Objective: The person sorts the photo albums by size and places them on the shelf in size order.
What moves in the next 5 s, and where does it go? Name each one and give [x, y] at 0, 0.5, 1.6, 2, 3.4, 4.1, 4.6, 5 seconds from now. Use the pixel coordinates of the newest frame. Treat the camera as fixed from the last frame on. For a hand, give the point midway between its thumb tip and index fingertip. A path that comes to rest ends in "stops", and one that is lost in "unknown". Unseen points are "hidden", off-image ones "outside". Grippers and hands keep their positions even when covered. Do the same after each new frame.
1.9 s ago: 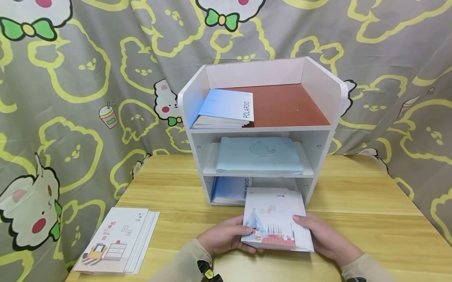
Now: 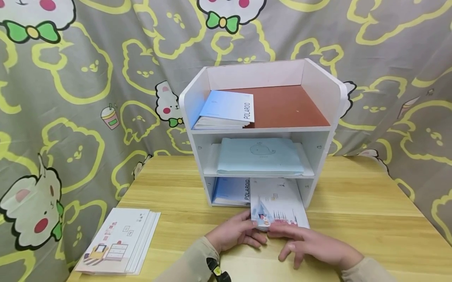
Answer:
stack of photo albums with tent and trees cover: [278, 203] [275, 193] stops
stack of photo albums with armchair and dresser cover: [119, 240] [119, 240] [119, 240] hidden [227, 252] [262, 244] [260, 241] [263, 238]
left hand: [263, 221] [261, 221] [157, 211] unknown
right hand: [281, 239] [278, 218] [279, 219] [279, 221] [278, 222] [293, 217] [303, 224] [289, 227]

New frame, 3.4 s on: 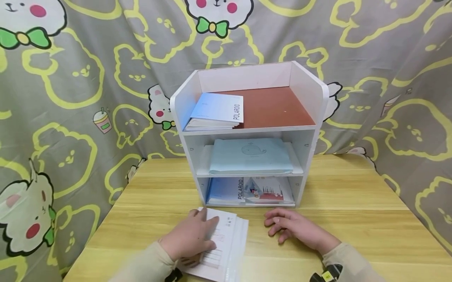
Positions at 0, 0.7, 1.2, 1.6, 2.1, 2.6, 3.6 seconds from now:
stack of photo albums with armchair and dresser cover: [215, 245] [251, 239] [248, 235] [251, 233] [259, 225] [280, 176] [279, 133]
left hand: [218, 234] [239, 222] [233, 221] [242, 225] [249, 219] [254, 181] [255, 143]
right hand: [270, 220] [284, 214] [293, 221] [280, 224] [283, 217] [310, 166] unknown

